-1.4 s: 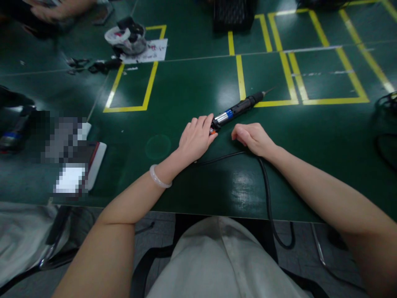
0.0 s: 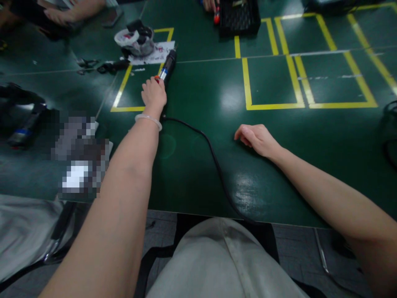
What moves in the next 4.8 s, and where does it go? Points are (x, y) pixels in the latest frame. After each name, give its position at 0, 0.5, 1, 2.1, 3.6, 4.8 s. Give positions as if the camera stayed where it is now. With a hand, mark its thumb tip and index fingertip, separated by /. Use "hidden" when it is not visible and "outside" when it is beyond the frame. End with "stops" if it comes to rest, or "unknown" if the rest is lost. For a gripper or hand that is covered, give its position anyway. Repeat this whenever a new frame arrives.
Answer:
black corded electric screwdriver with blue band: (165, 72) (192, 84) (227, 110) (238, 118) (235, 116) (166, 74)
left hand: (160, 80)/(155, 83) (185, 94)/(182, 97) (217, 126)/(214, 115) (225, 148)/(224, 123) (221, 136)/(220, 120) (177, 82)/(161, 86)
right hand: (242, 127)/(237, 142) (242, 125)/(237, 140) (230, 138)/(227, 127) (225, 139)/(233, 135) (233, 141)/(226, 137) (233, 139)/(230, 142)

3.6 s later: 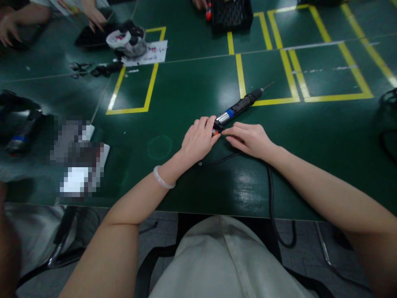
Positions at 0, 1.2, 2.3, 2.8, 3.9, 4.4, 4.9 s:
black corded electric screwdriver with blue band: (230, 113) (159, 74) (221, 111) (234, 118) (234, 118) (229, 113) (179, 79)
left hand: (217, 134)/(215, 118) (170, 82)/(155, 86) (210, 126)/(207, 117) (223, 145)/(219, 121) (225, 145)/(219, 122) (214, 134)/(213, 116) (181, 90)/(170, 87)
right hand: (228, 139)/(222, 135) (229, 136)/(226, 139) (228, 133)/(225, 127) (222, 139)/(228, 139) (228, 146)/(220, 144) (234, 131)/(230, 133) (233, 131)/(228, 131)

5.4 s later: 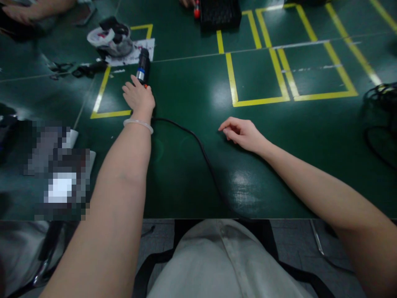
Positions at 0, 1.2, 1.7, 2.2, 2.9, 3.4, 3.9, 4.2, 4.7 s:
black corded electric screwdriver with blue band: (142, 72) (199, 103) (226, 119) (227, 120) (226, 119) (185, 96) (136, 78) (136, 77) (151, 80)
left hand: (149, 82)/(133, 78) (193, 120)/(189, 108) (215, 143)/(214, 123) (217, 150)/(212, 124) (214, 140)/(210, 123) (181, 115)/(172, 102) (144, 82)/(130, 87) (148, 84)/(127, 86) (146, 85)/(142, 94)
right hand: (225, 132)/(221, 133) (220, 134)/(219, 132) (215, 143)/(219, 140) (216, 144)/(219, 143) (221, 140)/(215, 138) (223, 135)/(225, 140) stops

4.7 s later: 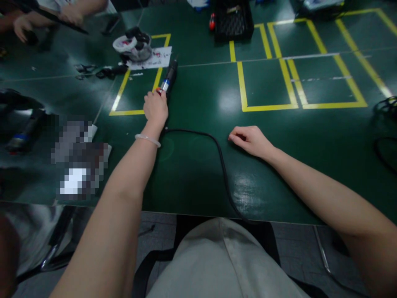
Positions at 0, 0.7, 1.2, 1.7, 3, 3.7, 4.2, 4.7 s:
black corded electric screwdriver with blue band: (167, 83) (232, 119) (236, 123) (236, 121) (200, 91) (170, 76) (174, 78) (216, 107)
left hand: (163, 87)/(157, 95) (219, 137)/(219, 124) (226, 150)/(222, 128) (226, 151)/(222, 128) (193, 110)/(189, 98) (176, 84)/(161, 82) (173, 87)/(166, 86) (206, 124)/(204, 112)
right hand: (230, 138)/(231, 142) (226, 142)/(223, 132) (224, 142)/(231, 143) (225, 142)/(227, 141) (232, 141)/(223, 140) (231, 141)/(222, 139) (230, 141)/(222, 138) (230, 136)/(227, 134)

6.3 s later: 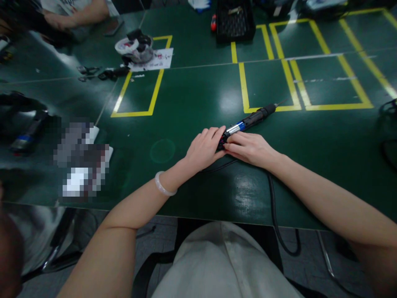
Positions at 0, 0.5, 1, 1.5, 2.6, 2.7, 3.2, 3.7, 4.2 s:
black corded electric screwdriver with blue band: (241, 126) (241, 126) (220, 107) (173, 78) (184, 84) (191, 90) (235, 122) (240, 128) (240, 129)
left hand: (224, 149)/(225, 128) (227, 147)/(225, 129) (208, 125)/(206, 108) (175, 87)/(163, 88) (180, 95)/(175, 93) (186, 102)/(182, 97) (220, 142)/(222, 127) (228, 156)/(226, 130) (230, 159)/(226, 131)
right hand: (227, 150)/(226, 153) (227, 154)/(223, 150) (232, 144)/(225, 138) (233, 144)/(225, 137) (230, 144)/(223, 139) (231, 143)/(224, 139) (227, 144)/(225, 134) (224, 141)/(235, 148) (224, 148)/(230, 149)

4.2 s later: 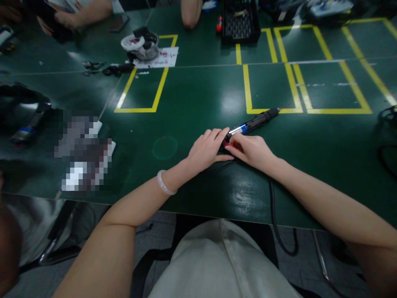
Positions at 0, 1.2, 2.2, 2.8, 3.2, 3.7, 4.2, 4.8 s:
black corded electric screwdriver with blue band: (243, 128) (244, 129) (208, 99) (156, 79) (156, 80) (184, 90) (235, 124) (241, 127)
left hand: (232, 157)/(228, 130) (228, 155)/(228, 130) (200, 117)/(195, 104) (160, 81)/(149, 90) (164, 84)/(149, 88) (182, 100)/(174, 99) (222, 141)/(223, 127) (229, 153)/(225, 129)
right hand: (226, 147)/(232, 148) (228, 154)/(231, 155) (233, 147)/(229, 146) (233, 145)/(230, 146) (232, 146)/(230, 147) (232, 143)/(231, 146) (228, 145)/(225, 136) (228, 140)/(237, 147)

